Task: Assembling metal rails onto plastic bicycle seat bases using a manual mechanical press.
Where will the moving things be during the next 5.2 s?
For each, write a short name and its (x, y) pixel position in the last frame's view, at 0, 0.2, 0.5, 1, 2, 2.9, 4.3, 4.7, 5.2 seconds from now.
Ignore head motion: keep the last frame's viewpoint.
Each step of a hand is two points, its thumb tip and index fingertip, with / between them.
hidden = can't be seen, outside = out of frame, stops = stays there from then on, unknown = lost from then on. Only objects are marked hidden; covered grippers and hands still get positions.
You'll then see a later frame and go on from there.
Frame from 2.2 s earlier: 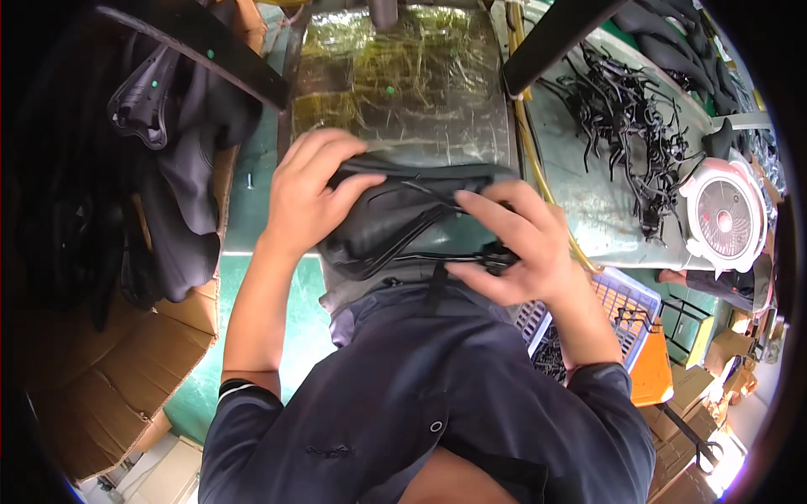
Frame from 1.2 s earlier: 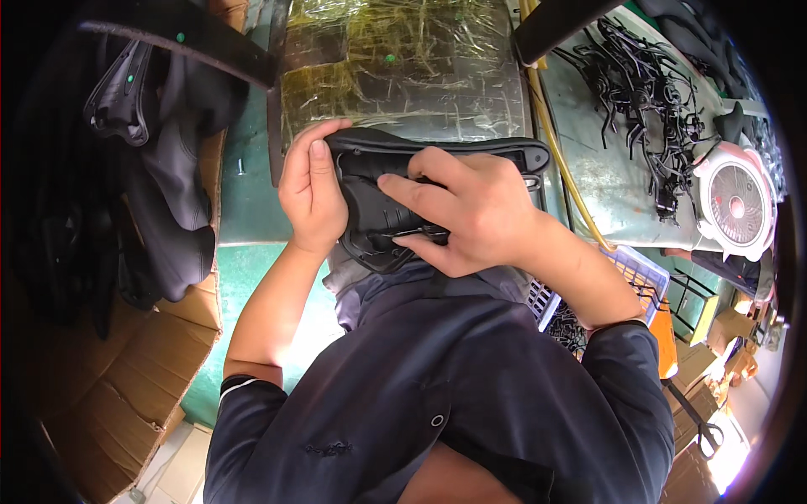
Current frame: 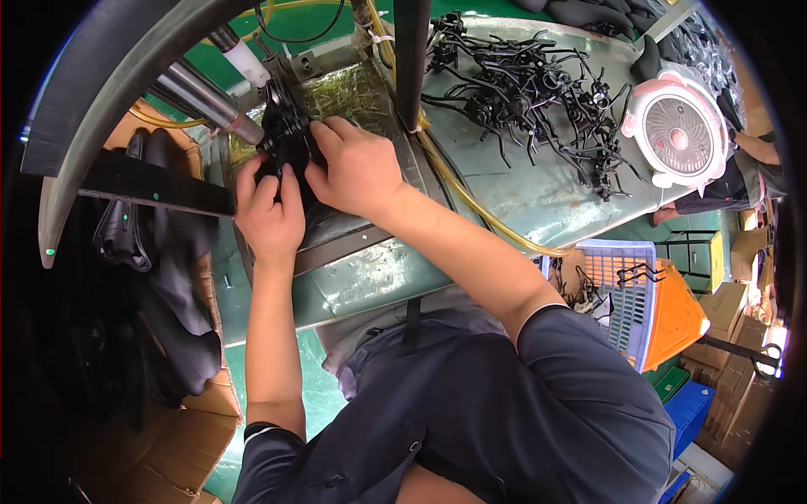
black bicycle saddle: (293, 157) (298, 161) (308, 166) (484, 239) hidden hidden hidden hidden hidden
black metal saddle rail: (285, 129) (291, 131) (298, 140) (451, 164) hidden hidden hidden hidden hidden
black bicycle saddle: (187, 346) (187, 346) (187, 346) (187, 346) (183, 279) (276, 275) (354, 253) (347, 254) (314, 227)
black metal saddle rail: hidden hidden hidden hidden hidden (504, 180) (385, 262) (377, 263) (302, 186)
left hand: (288, 169)/(281, 182) (290, 174)/(279, 180) (292, 179)/(263, 162) (300, 260)/(314, 228) (199, 289)/(162, 279) (223, 319)/(218, 294) (275, 236)/(281, 215) (276, 235)/(284, 214) (302, 235)/(278, 224)
right hand: (314, 163)/(317, 126) (306, 169)/(324, 121) (309, 164)/(347, 110) (434, 204)/(442, 164) (532, 26)/(531, 20) (495, 193)/(504, 141) (368, 291)/(340, 248) (359, 290)/(321, 254) (329, 227)/(303, 169)

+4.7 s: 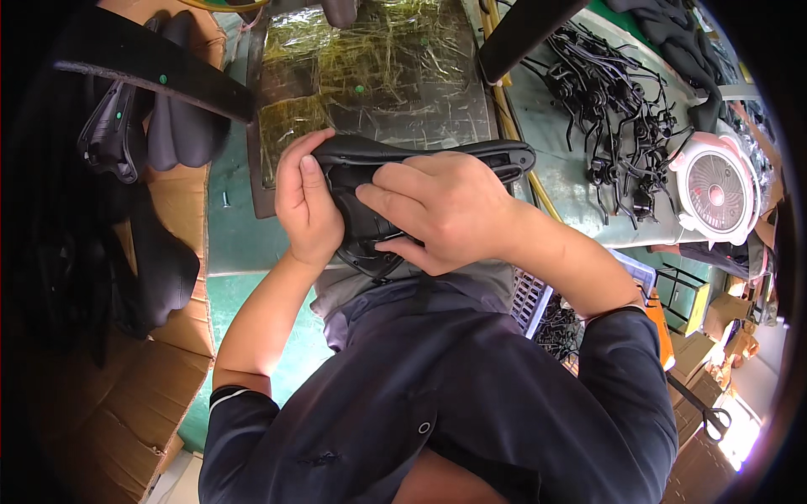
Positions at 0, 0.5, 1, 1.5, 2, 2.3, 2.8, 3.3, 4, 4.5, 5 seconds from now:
black bicycle saddle: (397, 199) (393, 159) (376, 74) (397, 98) (664, 125) hidden hidden hidden hidden hidden hidden
black metal saddle rail: (429, 217) (361, 104) (347, 43) (363, 54) hidden hidden hidden hidden hidden hidden hidden
black bicycle saddle: (161, 265) (161, 265) (161, 265) (161, 265) (161, 265) (161, 265) (158, 252) (159, 282) (377, 199) (388, 204) (385, 208)
black metal saddle rail: hidden hidden (603, 175) (603, 175) (603, 175) (603, 175) (594, 170) (575, 202) (582, 175) (428, 215) (425, 218)
left hand: (306, 156)/(321, 133) (339, 162)/(315, 143) (330, 90)/(317, 97) (326, 108)/(300, 72) (331, 206)/(347, 162) (318, 193)/(322, 161) (193, 258)/(155, 230) (113, 304)/(104, 290) (285, 162)/(286, 140) (298, 160)/(314, 142) (295, 163)/(313, 146)
right hand: (395, 242)/(366, 192) (385, 162)/(380, 84) (370, 87)/(397, 40) (391, 106)/(415, 54) (558, 157)/(578, 131) (638, 43)/(636, 39) (586, 179)/(614, 155) (588, 223)/(570, 171) (554, 179)/(580, 140) (409, 247)/(392, 193) (408, 248)/(385, 196)

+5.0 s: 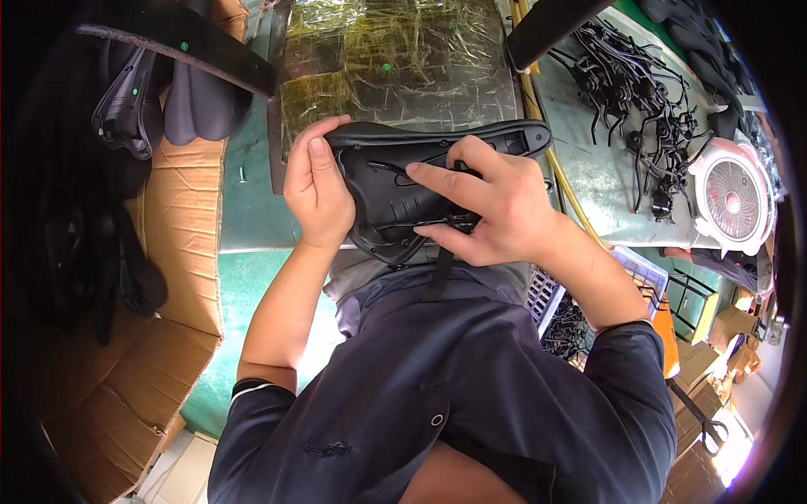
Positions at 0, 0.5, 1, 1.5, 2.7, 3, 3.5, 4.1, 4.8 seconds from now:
black bicycle saddle: (410, 186) (413, 188) (443, 177) (401, 58) (671, 122) hidden hidden hidden hidden
black metal saddle rail: (451, 199) (443, 207) (445, 178) (392, 24) hidden hidden hidden hidden hidden
black bicycle saddle: (126, 101) (126, 101) (126, 101) (126, 101) (126, 101) (126, 101) (126, 101) (126, 101) (221, 206)
black metal saddle rail: hidden hidden hidden hidden hidden hidden hidden (701, 133) (620, 171)
right hand: (431, 231)/(411, 174) (418, 228)/(388, 178) (432, 210)/(391, 171) (398, 90)/(419, 53) (588, 151)/(608, 121) outside outside (687, 114)/(689, 90) (591, 182)/(623, 136)

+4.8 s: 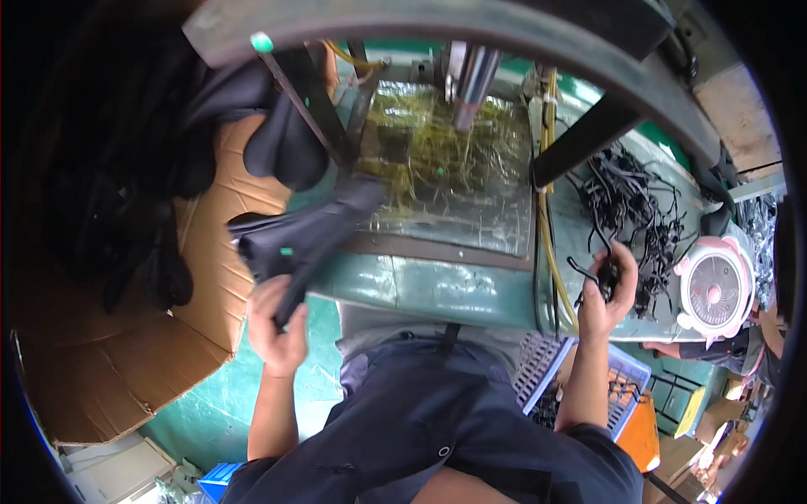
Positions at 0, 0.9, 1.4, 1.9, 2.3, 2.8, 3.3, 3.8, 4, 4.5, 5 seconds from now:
black bicycle saddle: (296, 242) (445, 279) (452, 275) (459, 229) (459, 148) (460, 169) (541, 289) hidden hidden hidden hidden
black metal saddle rail: (603, 271) (465, 297) (461, 293) (445, 185) (450, 117) (450, 135) (536, 222) hidden hidden hidden hidden
black metal saddle rail: hidden hidden hidden (624, 250) (624, 250) (624, 250) (624, 250) (624, 250) (622, 250) (619, 251) (616, 277)
left hand: (301, 299)/(281, 282) (390, 218)/(401, 210) (386, 217)/(402, 211) (406, 222)/(398, 215) (427, 159)/(412, 165) (425, 170)/(406, 142) (433, 238)/(449, 214) (403, 234)/(412, 218) (297, 202)/(297, 187) (293, 168)/(286, 126) (277, 186)/(286, 140)
right hand: (578, 280)/(609, 244) (445, 312)/(447, 267) (434, 310)/(427, 266) (451, 235)/(468, 178) (451, 167)/(469, 141) (453, 166)/(488, 139) (520, 263)/(544, 219) (643, 148)/(639, 137) (636, 223)/(636, 207) (614, 275)/(616, 272) (627, 299)/(624, 292)

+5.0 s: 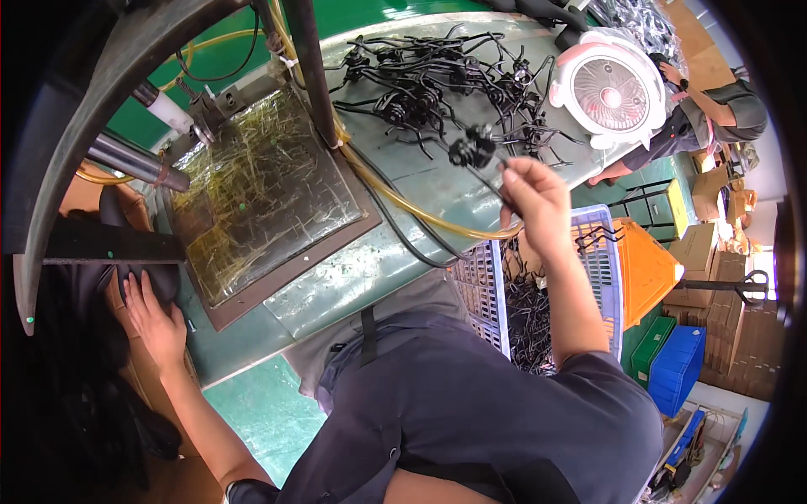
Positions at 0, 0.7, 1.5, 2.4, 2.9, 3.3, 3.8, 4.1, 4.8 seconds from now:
black bicycle saddle: (145, 271) (118, 281) (259, 294) (269, 287) (259, 290) (259, 291) (241, 252) (220, 202) (234, 208)
black metal saddle rail: (479, 157) (462, 164) (336, 278) (314, 287) (313, 286) (309, 286) (235, 208) (213, 169) (225, 175)
left hand: (163, 307)/(140, 272) (111, 316)/(94, 319) (236, 293)/(212, 274) (209, 286)/(216, 266) (212, 287)/(221, 267) (215, 282)/(223, 263) (247, 262)/(234, 260) (225, 215)/(220, 229) (224, 227)/(198, 213)
right hand: (502, 170)/(496, 166) (450, 180)/(464, 141) (338, 302)/(303, 258) (303, 313)/(262, 284) (298, 319)/(261, 290) (295, 315)/(256, 290) (270, 260)/(228, 208) (247, 206)/(241, 174) (253, 198)/(260, 144)

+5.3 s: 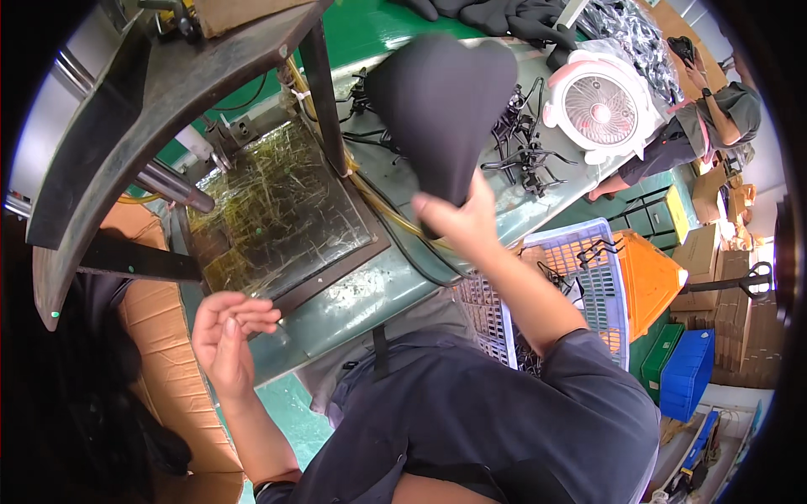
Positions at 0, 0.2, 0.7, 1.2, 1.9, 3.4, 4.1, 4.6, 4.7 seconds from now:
black bicycle saddle: (441, 113) (412, 18) hidden hidden hidden hidden hidden hidden hidden
black bicycle saddle: hidden hidden (114, 369) (108, 390) (267, 318) (314, 292) (308, 281) (251, 229) (241, 215)
black metal saddle rail: hidden hidden hidden hidden (505, 186) (334, 293) (311, 280) (242, 202) (231, 187)
left hand: (226, 314)/(239, 293) (232, 291)/(237, 277) (127, 394)/(111, 398) (113, 388)/(103, 401) (279, 307)/(278, 260) (239, 287)/(248, 269) (280, 291)/(261, 272) (253, 242)/(247, 252) (243, 231)/(239, 240)
right hand: (410, 194)/(424, 161) (428, 57)/(430, 57) (489, 180)/(491, 178) (546, 129)/(540, 115) (529, 187)/(520, 172) (336, 319)/(302, 286) (322, 296)/(275, 285) (275, 236)/(269, 202) (267, 223)/(259, 193)

